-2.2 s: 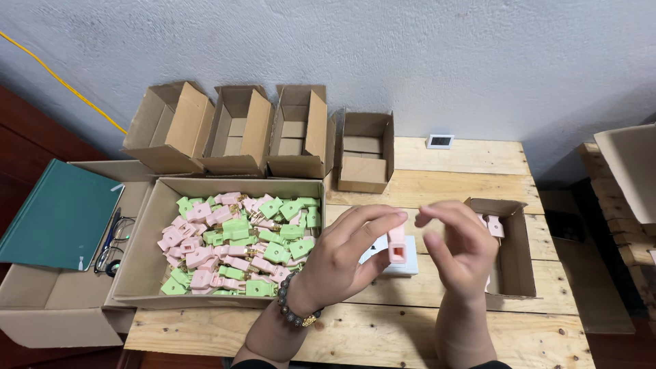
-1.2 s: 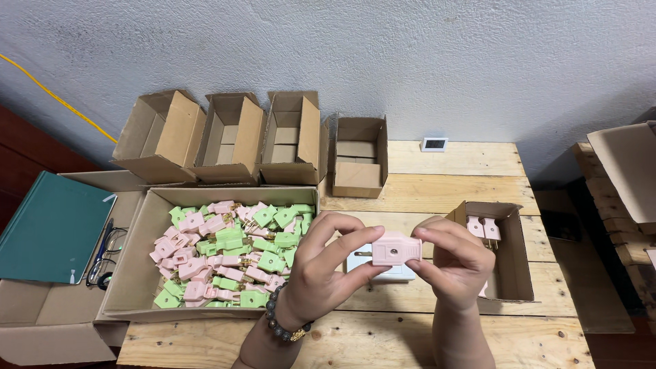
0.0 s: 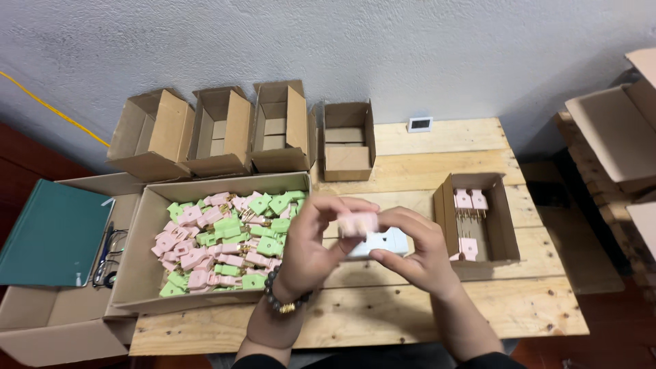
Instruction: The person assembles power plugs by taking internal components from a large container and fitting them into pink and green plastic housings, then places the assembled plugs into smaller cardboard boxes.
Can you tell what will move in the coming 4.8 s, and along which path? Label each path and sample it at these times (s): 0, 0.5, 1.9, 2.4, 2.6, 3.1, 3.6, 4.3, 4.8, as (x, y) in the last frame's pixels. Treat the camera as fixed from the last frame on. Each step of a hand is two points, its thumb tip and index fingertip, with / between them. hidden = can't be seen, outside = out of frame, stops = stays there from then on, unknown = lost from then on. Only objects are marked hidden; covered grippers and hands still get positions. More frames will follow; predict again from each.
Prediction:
pink power plug: (358, 223) (385, 236) hidden (369, 224) hidden hidden hidden hidden (403, 272)
left hand: (366, 234)/(351, 214) (386, 243)/(394, 220) (385, 229)/(386, 220) (365, 227)/(373, 225) (355, 228)/(363, 229) (380, 238)/(381, 227) (374, 222)/(374, 228) (379, 231)/(381, 210) (406, 296)/(404, 265)
right hand: (366, 250)/(371, 225) (377, 259)/(391, 210) (373, 247)/(382, 217) (373, 250)/(382, 213) (374, 250)/(382, 213) (375, 250)/(382, 214) (373, 248)/(377, 217) (371, 248)/(376, 224) (428, 285)/(427, 254)

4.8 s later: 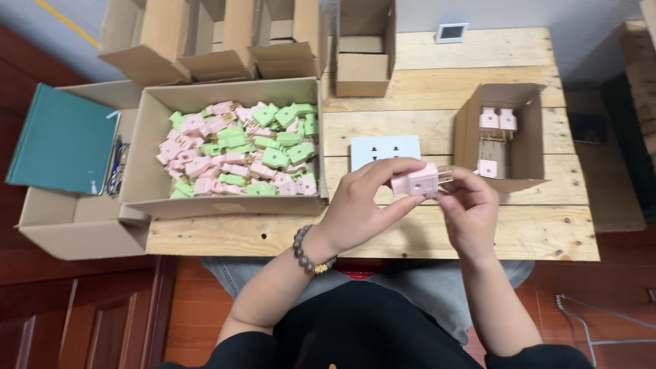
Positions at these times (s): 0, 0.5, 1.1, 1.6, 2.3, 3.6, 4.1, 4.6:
pink power plug: (417, 181) (443, 188) (525, 135) hidden hidden (494, 169) stops
pink power plug: hidden hidden hidden hidden hidden hidden (218, 121) (184, 110)
left hand: (420, 198)/(422, 164) (436, 201)/(453, 166) (517, 139)/(521, 126) (495, 151)/(498, 152) (507, 153)/(505, 159) (195, 116)/(205, 109) (226, 124)/(211, 126) (200, 112)/(191, 108)
right hand: (442, 200)/(444, 171) (454, 205)/(459, 184) (513, 178)/(543, 152) (502, 186)/(549, 153) (504, 188)/(548, 157) (535, 202)/(554, 186) (530, 197)/(547, 180) (543, 200)/(562, 187)

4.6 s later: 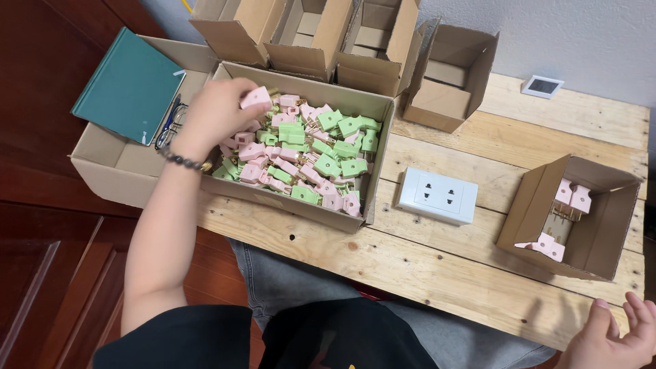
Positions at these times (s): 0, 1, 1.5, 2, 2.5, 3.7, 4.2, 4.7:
pink power plug: (255, 99) (519, 244) (503, 196) (500, 186) (485, 187) (505, 177) (522, 177) (533, 179)
left hand: (271, 106)/(262, 99) (500, 265)/(539, 221) (483, 197)/(519, 164) (485, 194)/(504, 160) (479, 179)/(510, 153) (462, 185)/(463, 157) unknown
right hand: (601, 303)/(630, 297) (530, 283)/(609, 217) (486, 220)/(512, 199) (489, 218)/(527, 184) (463, 208)/(497, 185) (503, 197)/(562, 176) (523, 197)/(578, 180) (531, 200)/(596, 184)

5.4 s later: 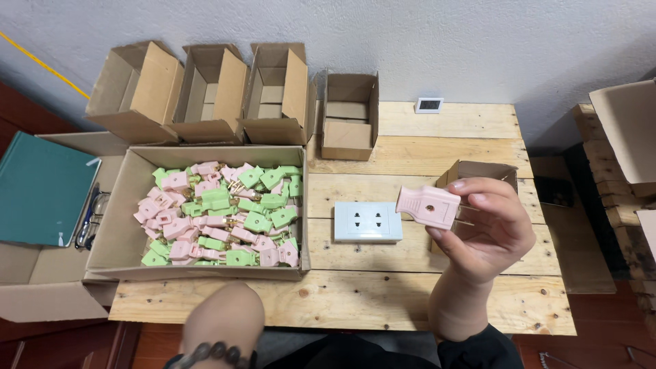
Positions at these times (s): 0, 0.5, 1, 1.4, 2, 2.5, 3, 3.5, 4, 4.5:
pink power plug: (428, 207) (420, 213) (404, 214) (410, 218) (401, 220) (402, 216) (403, 222) (409, 221) (407, 217) (417, 224)
left hand: outside/(303, 339) (390, 213)/(397, 179) (389, 211)/(403, 179) (388, 227)/(389, 190) (384, 213)/(398, 185) (394, 217)/(398, 201) (402, 232)/(406, 203) (412, 233)/(409, 205) (395, 220)/(404, 198) (399, 240)/(392, 200)
right hand: (436, 225)/(477, 198) (427, 232)/(469, 207) (400, 232)/(438, 219) (416, 243)/(459, 201) (392, 244)/(433, 217) (390, 241)/(428, 218) (394, 235)/(424, 224) (394, 236)/(427, 235) (406, 238)/(432, 207) (435, 252)/(443, 205)

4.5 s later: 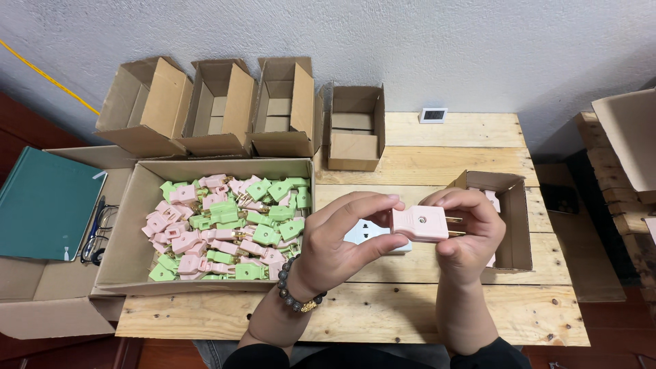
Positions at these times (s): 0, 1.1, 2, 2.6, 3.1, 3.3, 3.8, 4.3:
pink power plug: (420, 222) (426, 224) (422, 223) (410, 229) (415, 212) (413, 210) (415, 218) (420, 234)
left hand: (404, 238)/(396, 198) (405, 239)/(405, 203) (400, 233)/(400, 201) (395, 224)/(410, 199) (403, 224)/(410, 204) (399, 220)/(410, 202) (397, 222)/(416, 204) (408, 243)/(423, 222)
right hand: (438, 250)/(445, 205) (443, 252)/(448, 209) (433, 244)/(452, 206) (396, 248)/(427, 226) (411, 233)/(440, 206) (419, 227)/(437, 210) (418, 232)/(438, 212) (425, 247)/(438, 231)

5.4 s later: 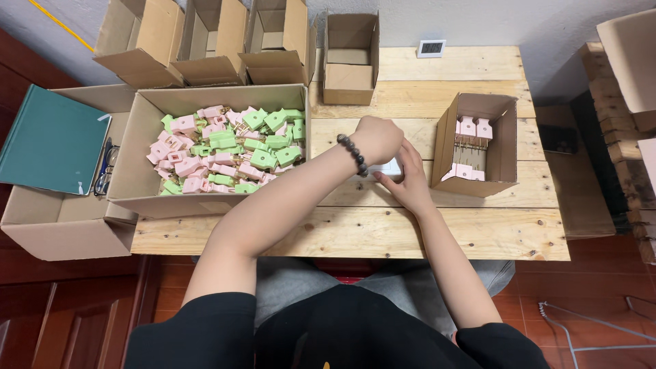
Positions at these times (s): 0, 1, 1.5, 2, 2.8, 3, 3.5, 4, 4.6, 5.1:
pink power plug: hidden hidden hidden hidden hidden hidden (382, 144) (388, 179) (490, 133) (508, 152)
left hand: (388, 146)/(386, 149) (382, 158)/(380, 161) (385, 144)/(390, 129) (353, 153)/(360, 154) (356, 163)/(359, 152) (355, 164)/(357, 147) (383, 158)/(380, 134) (394, 189)/(388, 165) (413, 226)/(419, 202) (460, 220)/(469, 183)
right hand: (372, 173)/(389, 141) (374, 172)/(386, 145) (370, 170)/(384, 142) (371, 170)/(385, 140) (370, 173)/(383, 144) (370, 174)/(383, 144) (373, 174)/(385, 147) (398, 193)/(405, 172) (499, 131)/(498, 129) (514, 142)/(511, 150)

